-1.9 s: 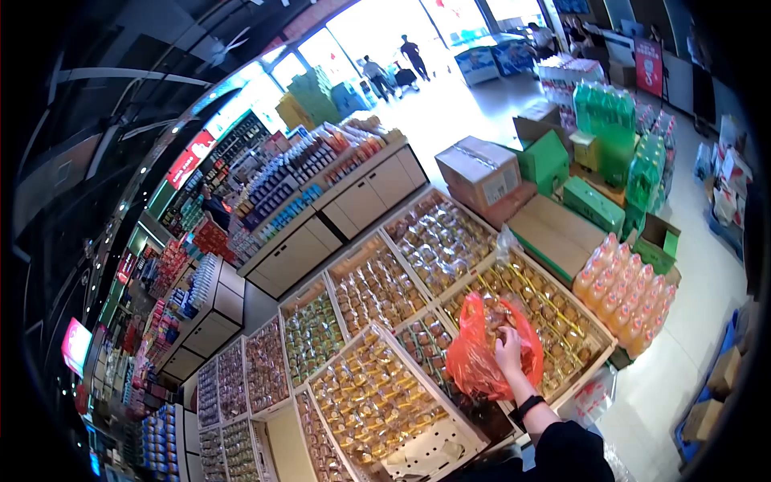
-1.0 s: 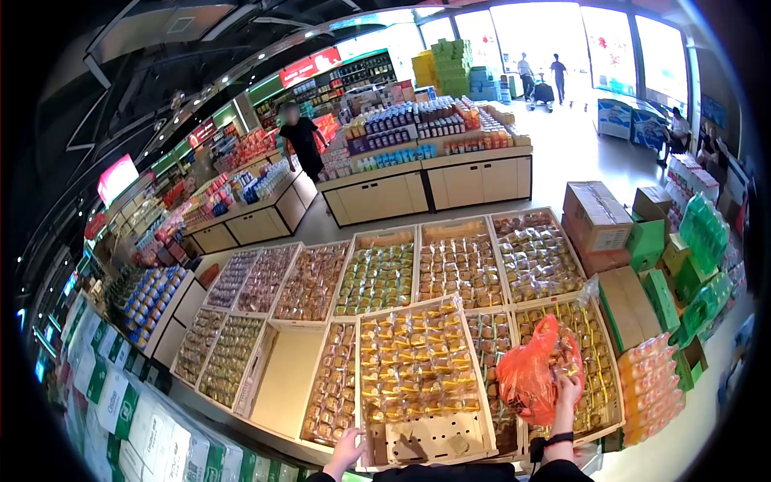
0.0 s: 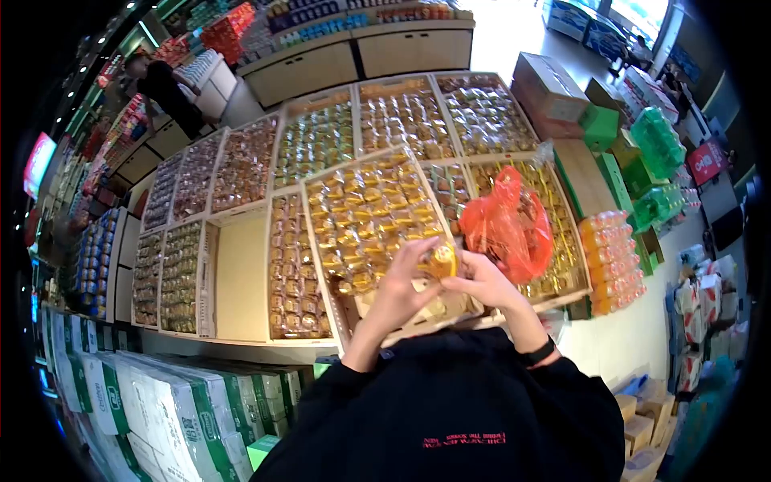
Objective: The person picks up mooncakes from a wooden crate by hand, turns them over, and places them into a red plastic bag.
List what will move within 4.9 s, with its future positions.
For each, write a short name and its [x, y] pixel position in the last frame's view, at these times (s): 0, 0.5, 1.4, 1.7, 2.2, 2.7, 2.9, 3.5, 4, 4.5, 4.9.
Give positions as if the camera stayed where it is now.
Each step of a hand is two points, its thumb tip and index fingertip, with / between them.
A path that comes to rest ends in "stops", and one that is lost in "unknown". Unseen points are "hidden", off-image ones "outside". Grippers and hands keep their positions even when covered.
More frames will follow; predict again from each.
yellow wrapped mooncake: [441, 260] [418, 265] [459, 244] [435, 240] stops
yellow wrapped mooncake: hidden hidden hidden hidden hidden hidden hidden [465, 264] [435, 262] [428, 274] [440, 253]
left hand: [443, 282]/[438, 237] [430, 275]/[414, 249] [453, 264]/[451, 248] [439, 259]/[441, 249] [441, 259]/[438, 246] [437, 285]/[443, 251] [439, 278]/[442, 264] [449, 279]/[449, 241] [431, 275]/[428, 247] [429, 283]/[426, 265] [440, 259]/[438, 243]
right hand: [444, 281]/[437, 256] [432, 295]/[433, 272] [544, 295]/[541, 292] [559, 274]/[562, 270] [507, 266]/[515, 252] [508, 257]/[513, 249] [524, 268]/[528, 263] [477, 261]/[472, 248] [451, 258]/[452, 253] [504, 274]/[500, 270] [520, 292]/[516, 288]

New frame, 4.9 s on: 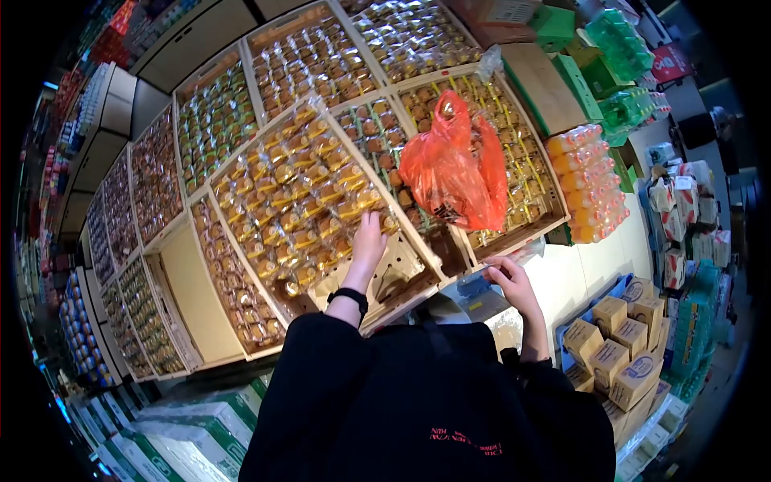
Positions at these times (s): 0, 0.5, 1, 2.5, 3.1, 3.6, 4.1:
yellow wrapped mooncake: hidden hidden hidden [392, 275] [395, 283] [403, 280] [371, 256]
left hand: [385, 229]/[378, 212] [399, 249]/[402, 232] [392, 254]/[401, 230] [388, 288]/[373, 258] [406, 302]/[367, 250] [400, 296]/[384, 262] [374, 264]/[363, 244]
right hand: [491, 266]/[485, 260] [473, 179]/[474, 168] [483, 189]/[489, 176] [418, 247]/[386, 243] [416, 283]/[412, 266] [421, 273]/[414, 252] [460, 285]/[453, 266]

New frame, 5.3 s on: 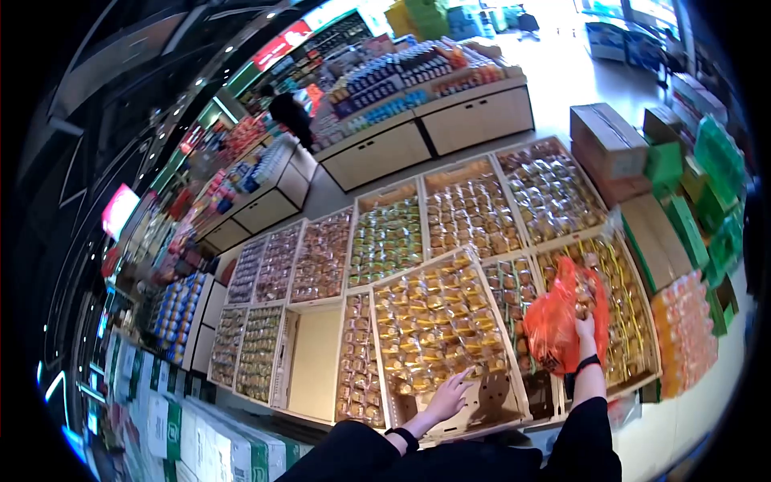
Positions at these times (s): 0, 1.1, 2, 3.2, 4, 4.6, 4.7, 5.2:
yellow wrapped mooncake: [583, 310] [478, 379] [465, 374] hidden [456, 373] stops
yellow wrapped mooncake: hidden hidden hidden hidden [509, 381] [447, 386] [438, 379] [438, 375]
left hand: [464, 395]/[472, 379] [469, 378]/[471, 378] [465, 382]/[462, 362] [470, 396]/[487, 373] [501, 396]/[504, 362] [446, 393]/[440, 376] [439, 387]/[435, 372] [433, 380]/[434, 367]
right hand: [573, 309]/[581, 306] [474, 382]/[477, 370] [503, 369]/[493, 375] [583, 347]/[589, 324] [516, 367]/[523, 372] [474, 385]/[476, 387] [490, 383]/[489, 382] [593, 340]/[591, 336]

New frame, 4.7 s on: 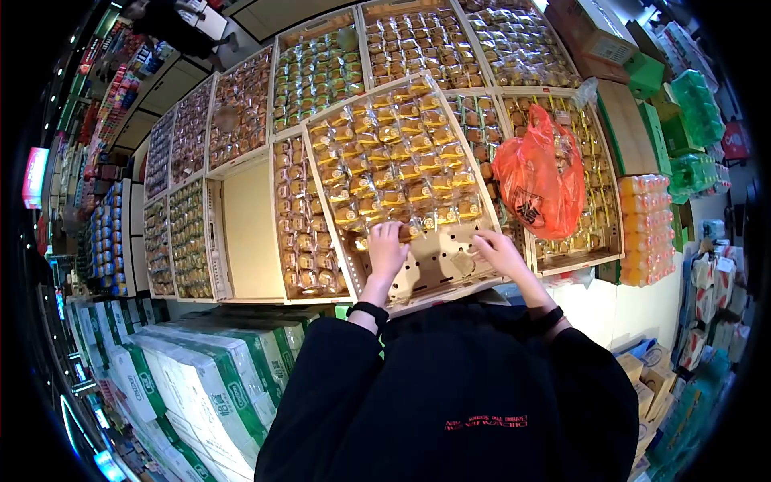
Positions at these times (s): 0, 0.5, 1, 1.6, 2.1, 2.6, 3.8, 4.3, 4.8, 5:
yellow wrapped mooncake: hidden hidden hidden [537, 201] [454, 221] [446, 208] [372, 229] [388, 231] hidden hidden
pale yellow wrapped mooncake: hidden hidden hidden hidden hidden hidden hidden [520, 231] [456, 236] [479, 233]
left hand: [408, 241]/[401, 222] [396, 232]/[396, 215] [402, 233]/[394, 211] [447, 216]/[438, 196] [458, 232]/[449, 206] [447, 224]/[435, 189] [373, 225]/[374, 227] [384, 226]/[386, 230] [453, 246]/[448, 241] [476, 242]/[475, 234]
right hand: [475, 236]/[471, 234] [570, 201]/[567, 196] [544, 204]/[548, 199] [548, 187]/[544, 192] [471, 203]/[460, 203] [471, 190]/[465, 194] [554, 230]/[542, 229] [532, 222]/[522, 221] [468, 243]/[470, 230] [488, 242]/[490, 230]

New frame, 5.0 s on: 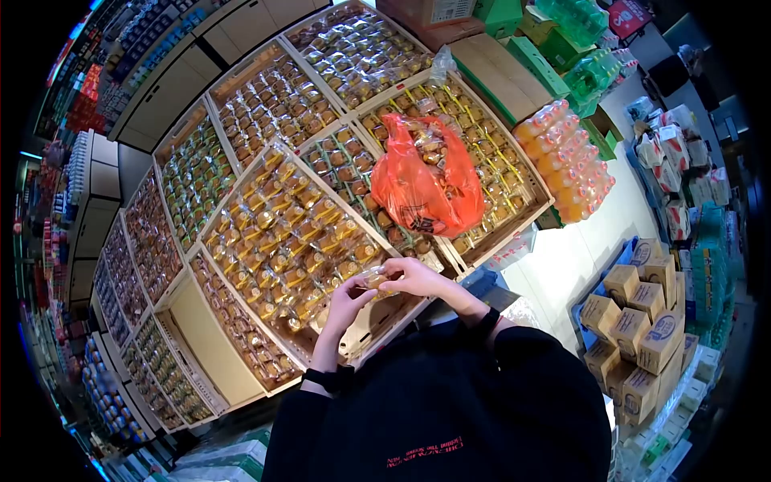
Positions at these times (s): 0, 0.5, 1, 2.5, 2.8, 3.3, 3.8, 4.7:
pale yellow wrapped mooncake: [372, 280] [461, 210] [413, 80] [414, 63] [413, 62] [413, 62] hidden hidden
yellow wrapped mooncake: hidden hidden hidden hidden [428, 103] [431, 118] [379, 241] [306, 317]
left hand: [374, 288]/[372, 280] [350, 170]/[343, 159] [348, 173]/[349, 166] [354, 171]/[357, 168] [354, 170]/[356, 168] [354, 173]/[356, 169] [350, 197]/[348, 188] [307, 317]/[300, 311]
right hand: [384, 284]/[384, 270] [466, 208]/[470, 204] [415, 75]/[421, 77] [415, 64]/[418, 65] [423, 106]/[436, 102] [441, 126]/[441, 116] [388, 246]/[385, 231] [388, 255]/[377, 246]

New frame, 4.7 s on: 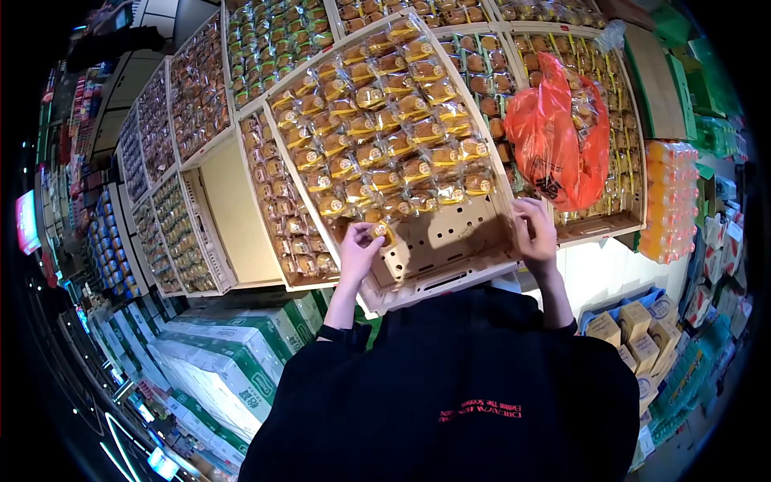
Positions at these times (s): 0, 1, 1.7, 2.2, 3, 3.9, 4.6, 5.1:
yellow wrapped mooncake: [381, 233] [370, 219] [371, 221] [395, 228] [396, 309] [371, 285] [361, 235] [356, 231]
yellow wrapped mooncake: hidden [606, 100] [603, 95] [572, 165] [452, 252] [534, 319] [577, 322] [574, 325]
left hand: [382, 234]/[374, 222] [379, 226]/[372, 210] [383, 230]/[373, 211] [395, 228]/[391, 211] [381, 277]/[415, 261] [386, 288]/[368, 275] [345, 220]/[349, 223] [338, 222]/[346, 217]
right hand: [523, 215]/[517, 199] [615, 102]/[623, 104] [605, 101]/[609, 105] [580, 174]/[585, 171] [470, 238]/[470, 224] [528, 281]/[518, 277] [578, 298]/[567, 296] [574, 302]/[564, 303]

